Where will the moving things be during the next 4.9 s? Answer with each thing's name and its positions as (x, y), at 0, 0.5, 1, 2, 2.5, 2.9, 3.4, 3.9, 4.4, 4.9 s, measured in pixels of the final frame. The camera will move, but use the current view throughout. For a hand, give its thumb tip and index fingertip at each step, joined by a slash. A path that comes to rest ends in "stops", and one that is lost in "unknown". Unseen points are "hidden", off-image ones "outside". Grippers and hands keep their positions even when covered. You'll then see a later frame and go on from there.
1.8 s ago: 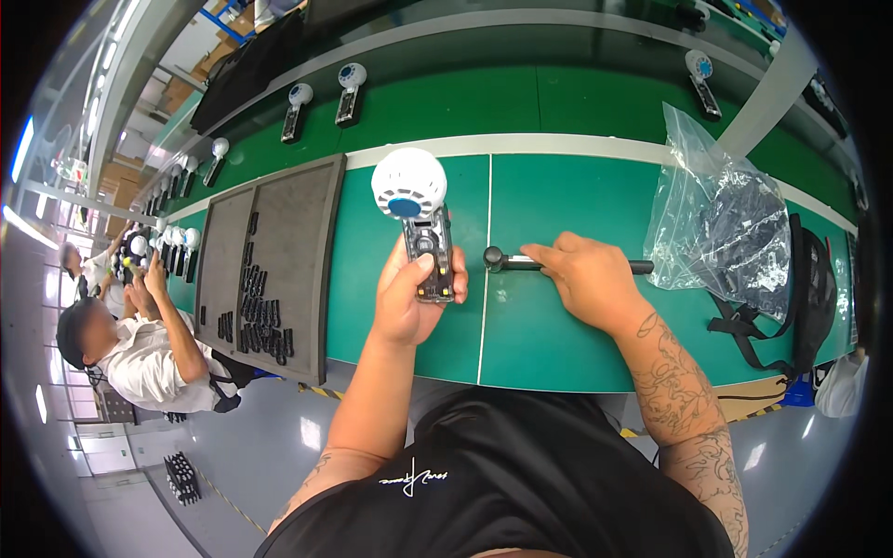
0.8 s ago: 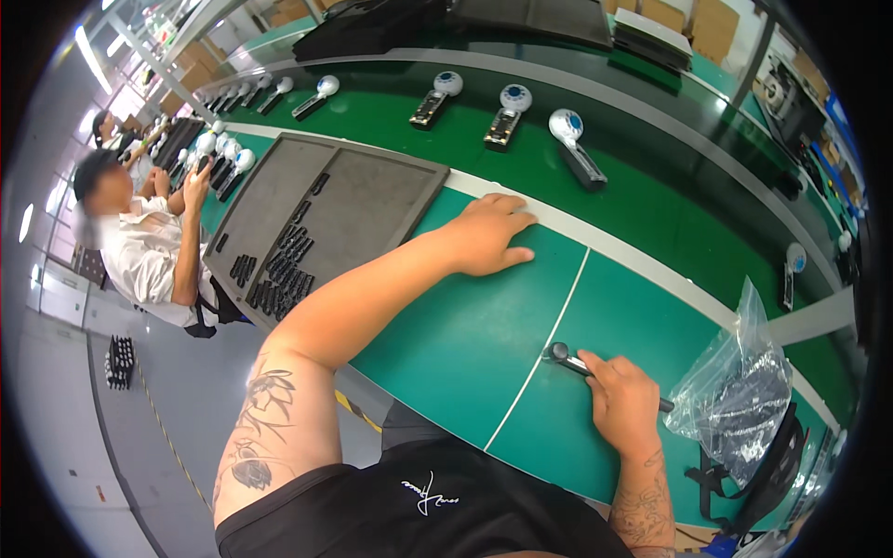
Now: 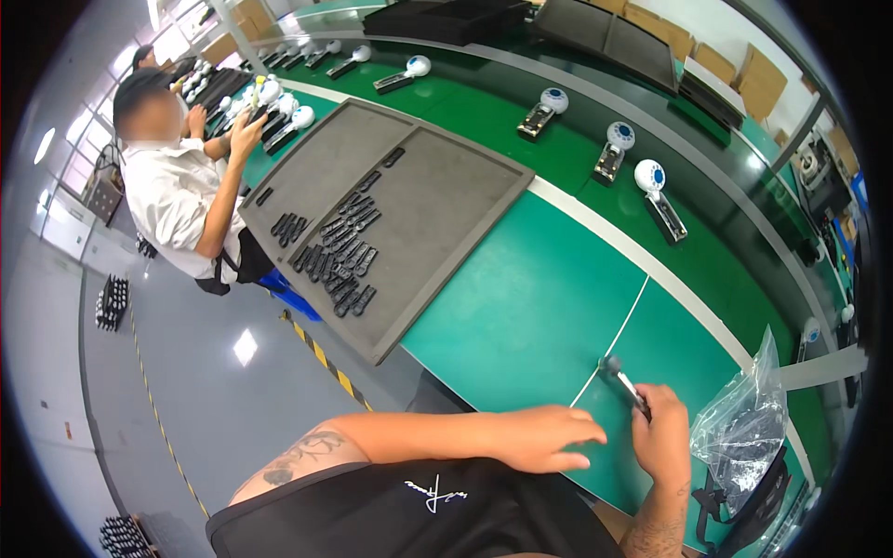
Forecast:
small mallet with black grip and yellow-black head: (639, 399) (557, 308) (374, 103) (352, 77) (331, 45) (580, 313) (575, 344) (553, 340) (583, 310) (575, 307)
handheld fan with white head and open black handle: (350, 61) (350, 61) (350, 61) (374, 65) (390, 75) (390, 75) (397, 75) (375, 64) (360, 119) (363, 130)
left hand: (576, 459)/(600, 435) (530, 373)/(533, 357) (384, 129)/(389, 121) (368, 78)/(372, 83) (325, 68)/(334, 71) (492, 311)/(509, 293) (417, 73)/(416, 82) (376, 70)/(382, 73) (357, 141)/(354, 133) (353, 151)/(351, 144)
right hand: (635, 410)/(637, 377) (573, 406)/(586, 369) (568, 415)/(571, 393) (539, 420)/(547, 403) (530, 383)/(533, 364) (529, 302)/(536, 281) (565, 369)/(576, 358) (546, 356)/(558, 348) (573, 309)/(559, 323) (572, 300)/(562, 308)

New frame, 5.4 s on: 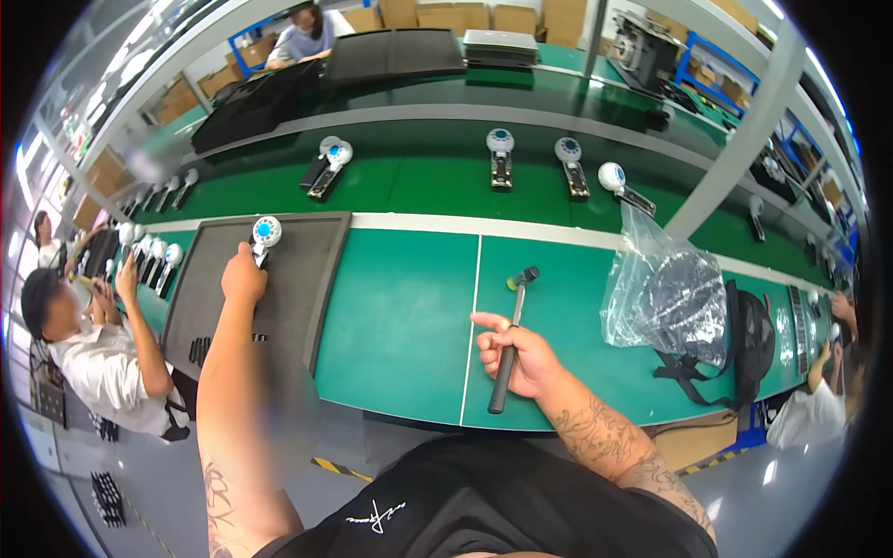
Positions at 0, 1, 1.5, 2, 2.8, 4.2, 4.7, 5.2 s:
small mallet with black grip and yellow-black head: (512, 336) (516, 363) (573, 340) (542, 348) (526, 353) (524, 366) (606, 400) (554, 336)
handheld fan with white head and open black handle: (262, 246) (528, 443) (415, 303) (476, 319) (481, 316) (422, 315) (423, 322) (463, 325)
small black plastic button strip: hidden hidden (536, 355) (490, 360) (478, 356) hidden (443, 357) hidden
left hand: (257, 273)/(251, 259) (507, 408)/(522, 403) (413, 357)/(410, 297) (474, 389)/(452, 325) (475, 383)/(448, 310) (474, 376)/(467, 314) (449, 386)/(442, 319) (464, 395)/(451, 324)
right hand: (498, 320)/(489, 321) (507, 382)/(491, 388) (547, 354)/(527, 332) (497, 365)/(496, 339) (486, 368)/(490, 344) (533, 378)/(514, 355) (546, 386)/(532, 362) (502, 375)/(502, 341)

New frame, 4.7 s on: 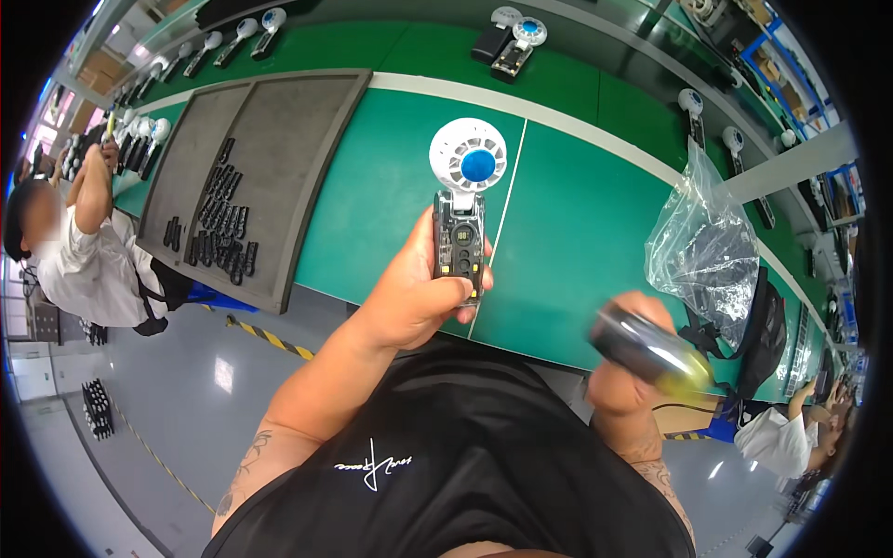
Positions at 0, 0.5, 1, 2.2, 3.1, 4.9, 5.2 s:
small mallet with black grip and yellow-black head: (639, 357) (604, 260) stops
handheld fan with white head and open black handle: (462, 206) (487, 221) (497, 239) (499, 228) (497, 223) (558, 279) (557, 271)
small black plastic button strip: (462, 251) hidden hidden hidden (501, 267) hidden hidden
left hand: (464, 290)/(469, 204) (479, 303)/(478, 212) (477, 303)/(488, 216) (488, 301)/(488, 203) (485, 301)/(493, 218) (511, 314)/(514, 290) (517, 311)/(520, 287)
right hand: (581, 320)/(577, 288) (527, 288)/(535, 247) (496, 296)/(503, 260) (504, 299)/(507, 288) (523, 288)/(529, 265) (525, 275)/(546, 229) (529, 259)/(564, 221)

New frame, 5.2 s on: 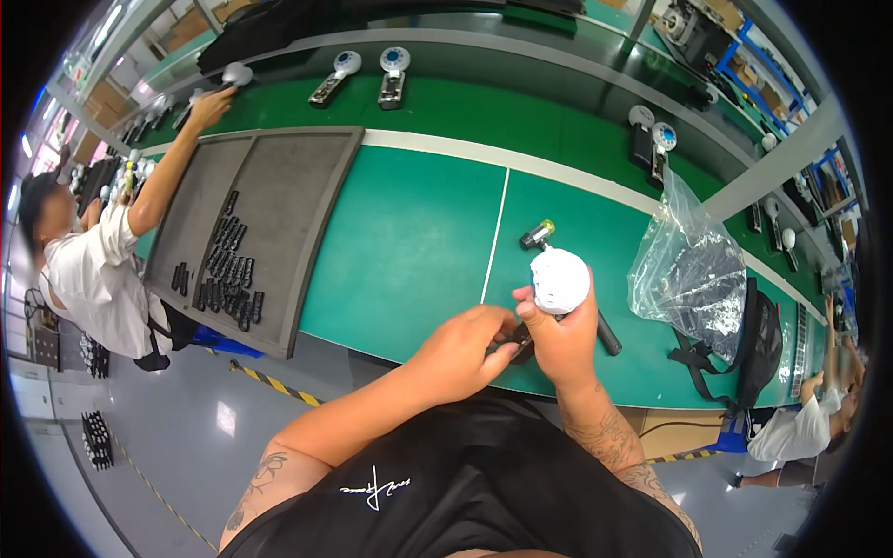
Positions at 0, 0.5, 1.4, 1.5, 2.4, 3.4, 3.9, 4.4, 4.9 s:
handheld fan with white head and open black handle: (544, 310) (560, 312) (568, 308) (561, 305) (505, 291) (518, 286) (517, 289) (514, 284) (614, 218)
small black plastic button strip: hidden (533, 340) (545, 338) (538, 332) hidden (493, 314) (498, 315) (486, 316) hidden
left hand: (509, 349)/(511, 327) (484, 297)/(488, 279) (516, 367)/(529, 343) (515, 365)/(527, 341) (463, 335)/(472, 321) (476, 344)/(484, 314) (468, 353)/(480, 326) (488, 349)/(480, 310) (469, 162)/(465, 138)
right hand: (518, 301)/(549, 263) (573, 312)/(549, 268) (609, 266)/(581, 250) (598, 267)/(571, 251) (498, 339)/(505, 294) (506, 327)/(508, 282) (497, 331)/(500, 293) (497, 323)/(497, 280) (616, 238)/(620, 212)

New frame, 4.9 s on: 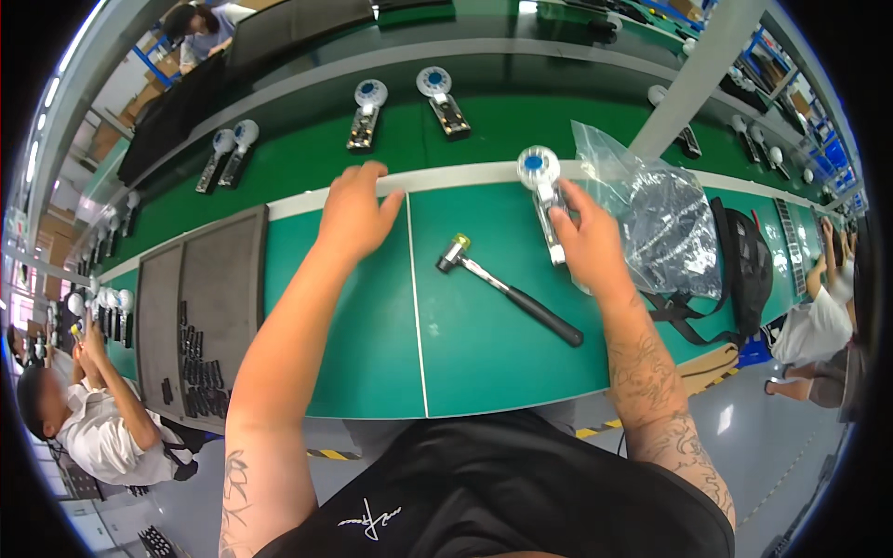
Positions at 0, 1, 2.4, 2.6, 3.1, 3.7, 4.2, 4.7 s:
handheld fan with white head and open black handle: (367, 113) (176, 337) (174, 290) (181, 273) (455, 481) (351, 334) (400, 313) (424, 316)
small black plastic button strip: hidden hidden hidden hidden hidden (508, 363) (459, 349) (443, 345)
left hand: (390, 196)/(379, 173) (208, 352)/(208, 342) (174, 312)/(168, 303) (181, 294)/(174, 274) (438, 424)/(444, 429) (388, 372)/(381, 328) (431, 374)/(403, 313) (450, 368)/(411, 302)
right hand: (558, 219)/(554, 190) (520, 295)/(495, 270) (570, 310)/(564, 295) (567, 314)/(559, 301) (446, 413)/(415, 390) (520, 368)/(497, 328) (462, 362)/(451, 320) (448, 361)/(443, 329)

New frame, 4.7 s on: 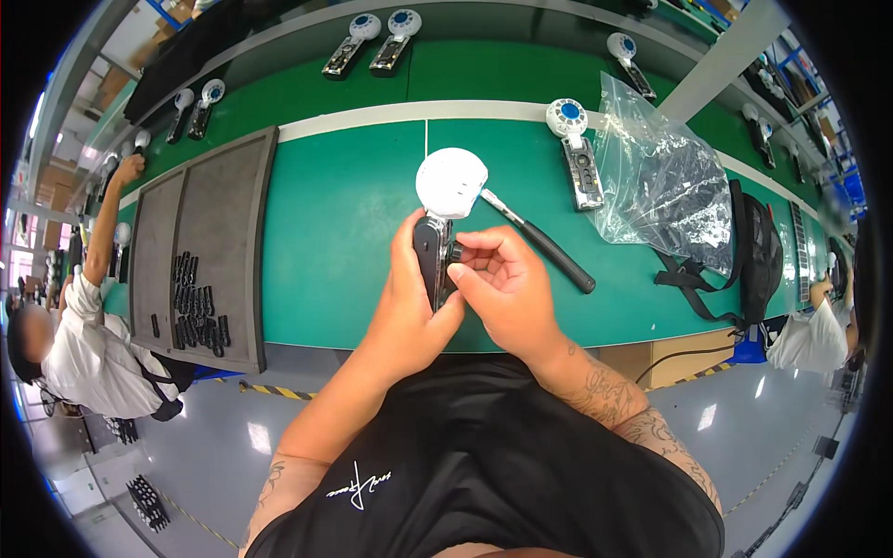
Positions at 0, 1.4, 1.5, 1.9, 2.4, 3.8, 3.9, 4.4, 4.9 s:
small mallet with black grip and yellow-black head: (527, 229) (471, 281) (488, 303) (528, 239) (540, 234) stops
handheld fan with white head and open black handle: (440, 225) (408, 215) (407, 227) (397, 228) (398, 225) (366, 205) (374, 191) (441, 91) (472, 36)
small black plastic button strip: (453, 262) (436, 244) (435, 256) (422, 248) (419, 251) (381, 235) (388, 224) (438, 128) (488, 47)
left hand: (457, 287)/(427, 214) (420, 285)/(410, 215) (419, 284)/(409, 214) (397, 269)/(402, 222) (391, 264)/(403, 218) (379, 238)/(394, 204) (385, 232)/(393, 190) (445, 194)/(427, 141) (468, 217)/(466, 180)
right hand: (456, 279)/(455, 245) (491, 296)/(458, 261) (491, 298)/(463, 259) (537, 253)/(523, 220) (540, 245)/(537, 213) (535, 247)/(536, 213) (532, 249)/(534, 214) (428, 121)/(440, 78) (515, 47)/(526, 40)

